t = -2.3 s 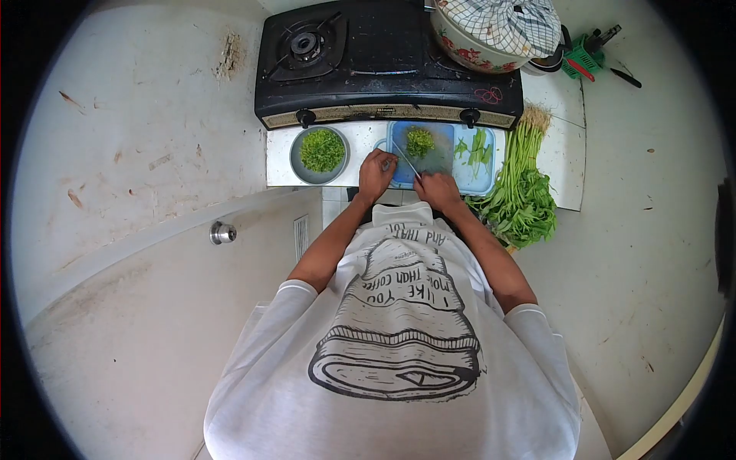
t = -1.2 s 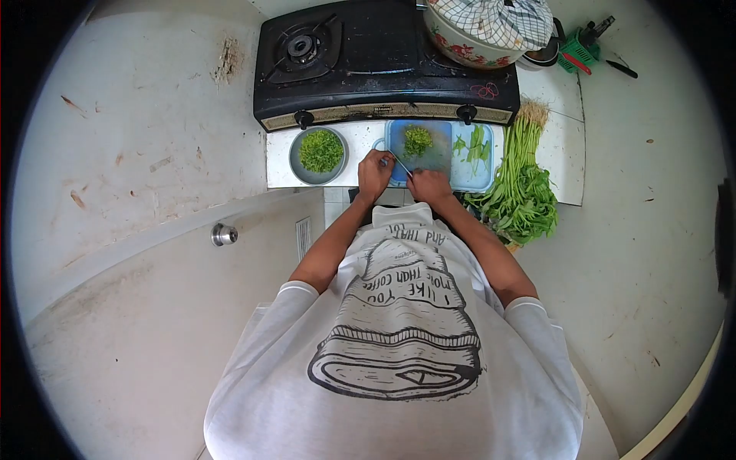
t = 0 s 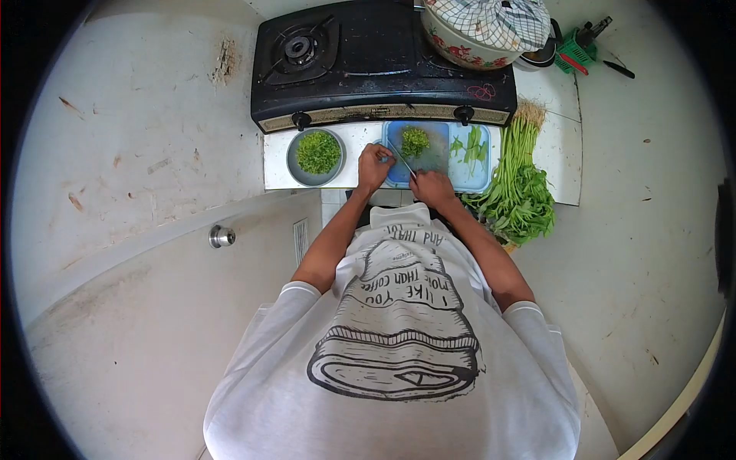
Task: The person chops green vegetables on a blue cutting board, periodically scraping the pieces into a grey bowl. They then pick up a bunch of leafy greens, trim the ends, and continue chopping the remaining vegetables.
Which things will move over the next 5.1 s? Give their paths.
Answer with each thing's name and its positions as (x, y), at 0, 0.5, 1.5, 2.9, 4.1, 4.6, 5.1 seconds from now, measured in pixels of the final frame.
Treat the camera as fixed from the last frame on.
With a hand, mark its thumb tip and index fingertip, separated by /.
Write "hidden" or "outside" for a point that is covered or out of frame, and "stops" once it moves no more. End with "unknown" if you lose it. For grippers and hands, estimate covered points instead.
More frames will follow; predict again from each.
kitchen knife with red handle: (406, 164) (403, 165) (404, 164) (428, 154) (429, 158) (443, 162) (507, 186)
left hand: (394, 161)/(389, 156) (395, 160)/(384, 155) (394, 160)/(383, 156) (406, 153)/(411, 132) (404, 168)/(411, 154) (403, 152)/(407, 141) (469, 156)/(475, 155)
right hand: (412, 180)/(422, 183) (410, 180)/(419, 183) (409, 179)/(418, 182) (436, 165)/(445, 163) (438, 167)/(446, 162) (456, 178)/(463, 177) (505, 202)/(506, 209)

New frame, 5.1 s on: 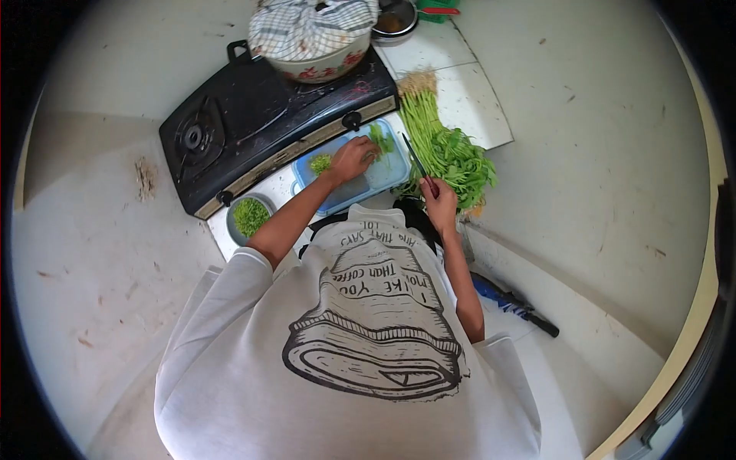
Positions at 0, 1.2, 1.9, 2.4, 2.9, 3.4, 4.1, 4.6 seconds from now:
kitchen knife with red handle: (419, 164) (427, 161) (431, 161) (430, 160) (421, 120) (402, 109) (381, 118) (328, 129)
leafy green sprig: (378, 143) (382, 138) (385, 145) (386, 147) (383, 148) (385, 152) (372, 162) (339, 180)
left hand: (372, 156)/(378, 151) (379, 152)/(389, 148) (378, 156)/(389, 152) (385, 149)/(391, 143) (391, 145)/(393, 139) (387, 139)/(392, 139) (380, 153)/(383, 154) (342, 166)/(346, 163)
right hand: (423, 181)/(429, 186) (429, 176)/(431, 182) (433, 177)/(434, 183) (431, 175)/(433, 181) (414, 144)/(420, 147) (403, 138)/(407, 133) (391, 146)/(393, 137) (349, 149)/(350, 141)

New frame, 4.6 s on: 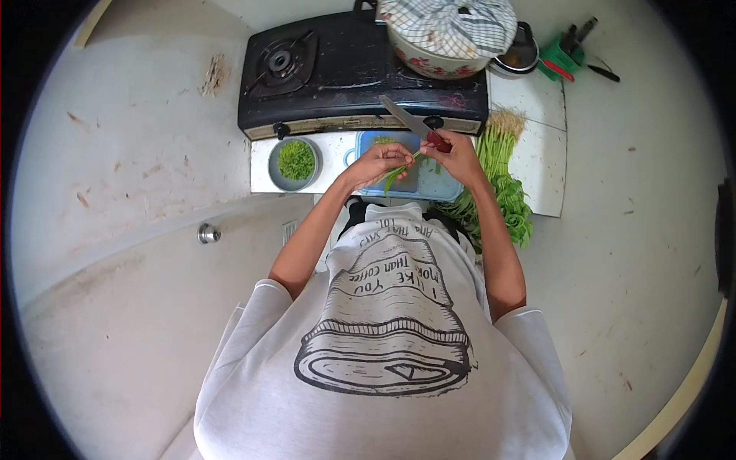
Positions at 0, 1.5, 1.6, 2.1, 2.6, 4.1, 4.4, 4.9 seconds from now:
kitchen knife with red handle: (413, 122) (384, 175) stops
left hand: (408, 161)/(412, 161) (358, 175)/(365, 165) stops
right hand: (422, 150)/(426, 143) (392, 188)/(404, 186) stops

